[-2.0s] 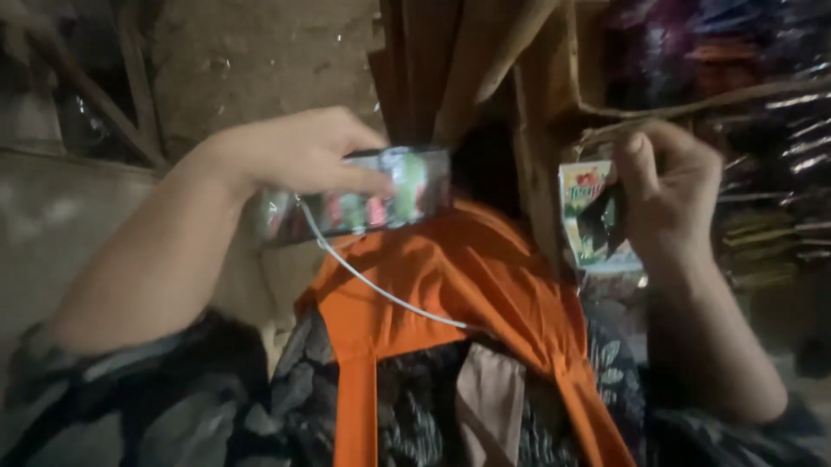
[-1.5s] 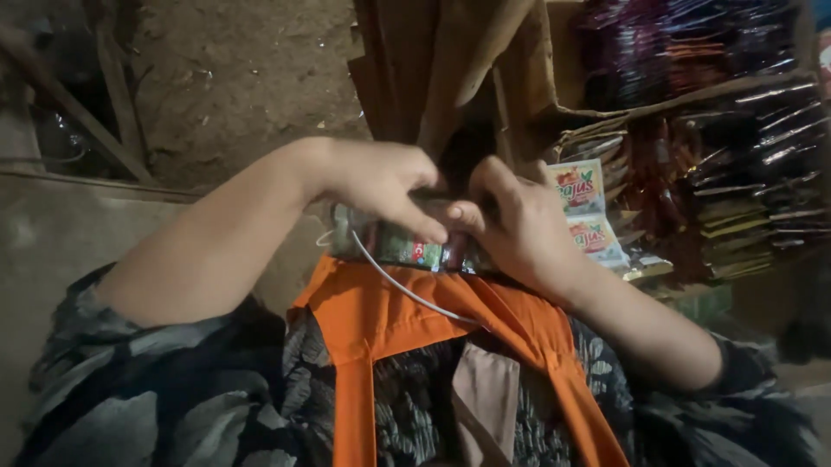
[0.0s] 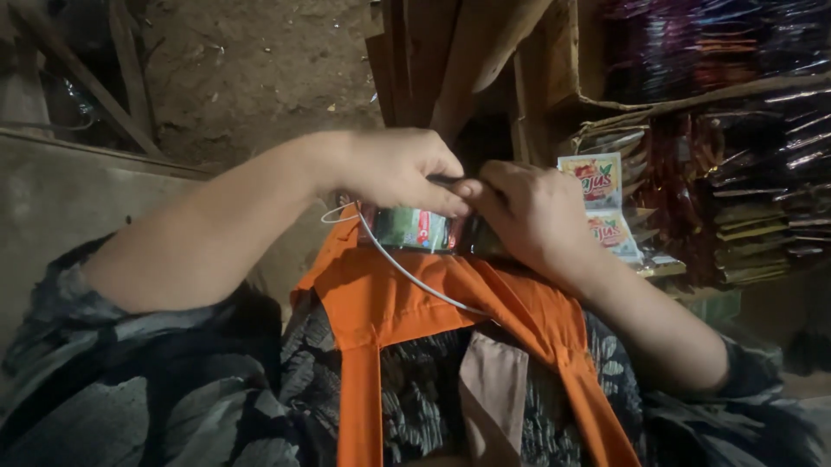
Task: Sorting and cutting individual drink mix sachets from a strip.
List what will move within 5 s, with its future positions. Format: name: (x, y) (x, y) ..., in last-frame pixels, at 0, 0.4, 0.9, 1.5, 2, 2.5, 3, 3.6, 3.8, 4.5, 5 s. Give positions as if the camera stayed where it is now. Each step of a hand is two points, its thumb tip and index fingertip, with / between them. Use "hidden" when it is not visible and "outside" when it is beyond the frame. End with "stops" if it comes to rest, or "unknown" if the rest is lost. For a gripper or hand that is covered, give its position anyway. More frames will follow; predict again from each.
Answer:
stack of dark green sachets: (483, 236) (586, 214) (501, 199) (505, 222) (508, 241) (513, 227) (502, 206) (520, 144) (474, 180) (465, 142) (455, 132)
dark green sachet strip: (415, 223) (364, 176) (447, 67) (433, 190) (446, 174) (426, 184) (426, 158) (401, 132) (416, 161) hidden hidden
left hand: (461, 216)/(436, 216) (410, 154)/(403, 168) (422, 72)/(448, 52) (394, 205)/(392, 199) (448, 191)/(432, 192) (441, 209)/(432, 197) (455, 169)/(437, 182) (389, 96)/(408, 93) (405, 134)/(429, 91) (414, 107)/(444, 101) (437, 131)/(443, 93)
right hand: (463, 190)/(487, 190) (582, 138)/(565, 157) (478, 138)/(476, 124) (452, 208)/(471, 197) (467, 173)/(468, 190) (464, 182)/(467, 174) (483, 147)/(478, 167) (485, 126)/(499, 100) (455, 156)/(447, 119) (484, 48)/(477, 26) (552, 16)/(484, 7)

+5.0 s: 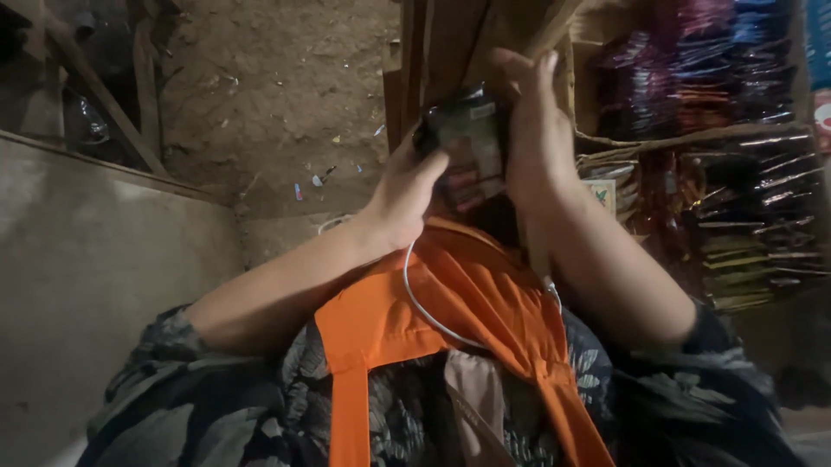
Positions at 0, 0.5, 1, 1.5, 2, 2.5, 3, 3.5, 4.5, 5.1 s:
stack of dark green sachets: (467, 153) (472, 143) (530, 147) (524, 128) (520, 133) (520, 135) (518, 139) (490, 166) (528, 89) (674, 108)
dark green sachet strip: hidden hidden (402, 131) (387, 164) (378, 179) (413, 256) (427, 244) (477, 203) hidden hidden
left hand: (451, 151)/(457, 120) (436, 118)/(465, 114) (391, 117)/(409, 111) (332, 90)/(406, 138) (318, 104)/(434, 128) (405, 235)/(408, 231) (391, 256)/(425, 249) (477, 209)/(468, 174) (543, 110)/(533, 79) (636, 147)/(625, 90)
right hand: (558, 56)/(498, 48) (486, 133)/(503, 73) (548, 134)/(555, 82) (539, 123)/(567, 60) (537, 125)/(562, 71) (536, 130)/(560, 75) (532, 133)/(555, 81) (507, 175)/(523, 96) (645, 124)/(584, 80) (731, 112)/(678, 87)

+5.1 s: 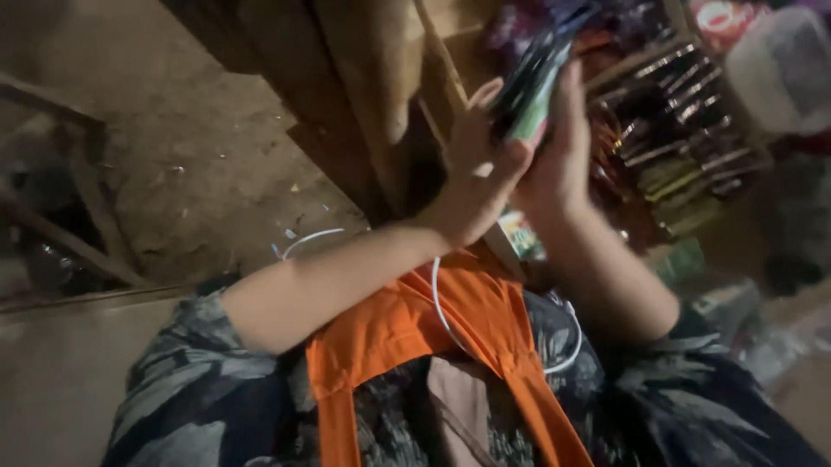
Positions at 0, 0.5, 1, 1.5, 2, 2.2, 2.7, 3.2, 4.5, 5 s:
stack of dark green sachets: (535, 84) (509, 164) (482, 99) (425, 195) (412, 214) (419, 192) (442, 144) outside (498, 2) (495, 12)
left hand: (506, 139)/(489, 80) (512, 220)/(546, 127) (499, 156)/(443, 42) (422, 183)/(431, 157) (426, 223)/(424, 187) (435, 196)/(423, 161) (441, 127)/(437, 116) outside outside outside/(470, 1)
right hand: (585, 70)/(537, 59) (492, 167)/(512, 116) (604, 62)/(544, 29) (463, 166)/(448, 111) (481, 135)/(447, 87) (453, 156)/(432, 104) (450, 167)/(454, 123) (543, 4)/outside outside outside

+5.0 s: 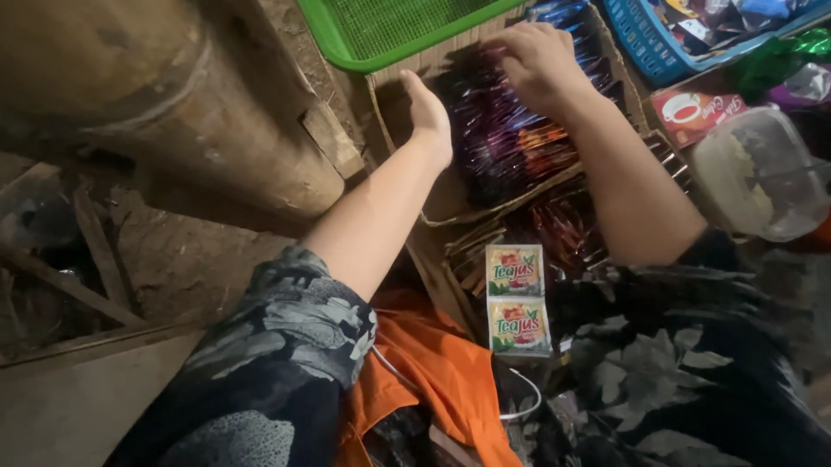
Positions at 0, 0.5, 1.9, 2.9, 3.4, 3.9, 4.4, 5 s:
green Teajus sachet strip: (517, 300) (517, 300) (517, 300) (520, 330) (662, 372) (656, 299) (556, 285) (505, 280)
left hand: (404, 71)/(440, 87) (421, 76)/(464, 86) (447, 154)/(467, 115) (486, 339)/(534, 364) (515, 318)/(553, 302) (520, 292)/(559, 269) (521, 353)/(535, 341) (480, 363)/(500, 341)
right hand: (502, 53)/(488, 44) (528, 48)/(512, 26) outside (584, 466)/(574, 427) outside (762, 447)/(774, 413) (561, 387)/(564, 367) outside

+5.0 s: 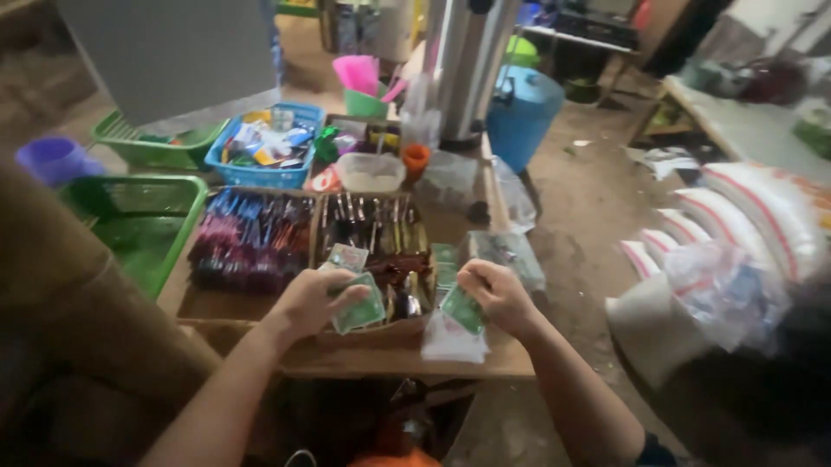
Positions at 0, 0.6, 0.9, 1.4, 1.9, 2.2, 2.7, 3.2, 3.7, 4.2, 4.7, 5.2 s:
green Teajus sachet strip: (353, 296) (371, 298) (412, 303) (441, 288) (412, 293) (395, 281) (391, 288) (381, 305) (377, 309) (379, 304) (378, 329) (384, 328)
green Teajus sachet: (461, 309) (471, 308) (477, 307) (496, 296) (488, 306) (495, 296) (442, 288) (438, 319) (441, 321) (454, 322) (460, 337) (460, 337)
left hand: (367, 292)/(365, 282) (405, 306)/(394, 306) (421, 308)/(419, 307) (462, 283)/(457, 281) (423, 290)/(421, 288) (406, 275)/(403, 276) (407, 284)/(409, 283) (415, 298)/(410, 301) (421, 299)/(415, 304) (438, 309)/(442, 308) (438, 322)/(438, 326) (435, 321)/(438, 327)
right hand: (460, 277)/(460, 286) (408, 317)/(414, 319) (483, 276)/(482, 284) (476, 275)/(471, 267) (472, 284)/(475, 288) (492, 269)/(492, 278) (428, 266)/(431, 264) (424, 297)/(426, 301) (433, 296)/(434, 301) (442, 298)/(443, 310) (445, 313)/(456, 318) (448, 312)/(457, 320)

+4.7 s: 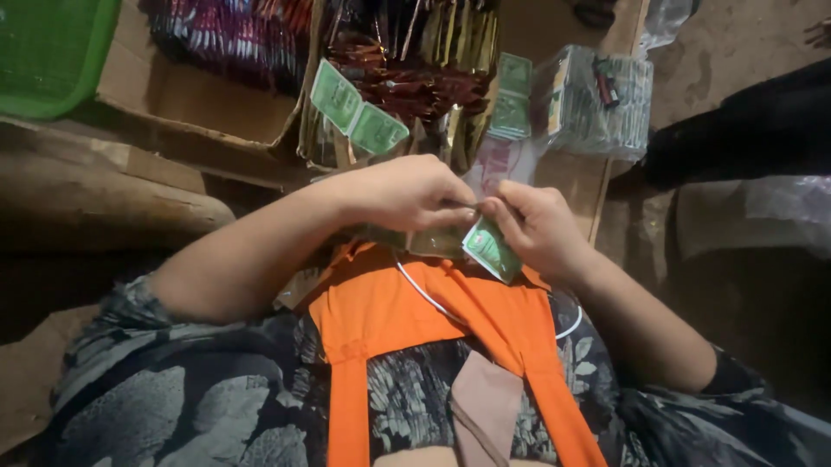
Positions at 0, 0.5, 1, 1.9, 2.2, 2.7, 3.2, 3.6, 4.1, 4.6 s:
green Teajus sachet strip: (383, 214) (392, 211) (399, 163) (412, 144) (415, 126) (395, 126) (431, 164) (448, 186) (448, 194) (465, 200)
green Teajus sachet: (492, 249) (494, 242) (544, 204) stops
black-handled scissors: (593, 12) (593, 12) (593, 12) (586, 23) (595, 30) (714, 59) (539, 213) (537, 230) (532, 235) (528, 230)
left hand: (469, 224)/(468, 223) (465, 221)/(468, 221) (415, 129)/(426, 144) (396, 115)/(415, 118) (402, 95)/(423, 82) (401, 102)/(415, 64) (457, 144)/(474, 127) (473, 169)/(487, 155) (477, 180)/(494, 171) (492, 193)/(500, 186)
right hand: (485, 206)/(498, 215) (490, 200)/(499, 212) (545, 178)/(559, 182) (599, 23)/(600, 7) (604, 44)/(613, 25) (708, 69)/(719, 68) (556, 262)/(527, 236) (543, 275)/(529, 254) (535, 278)/(538, 266) (525, 260)/(533, 255)

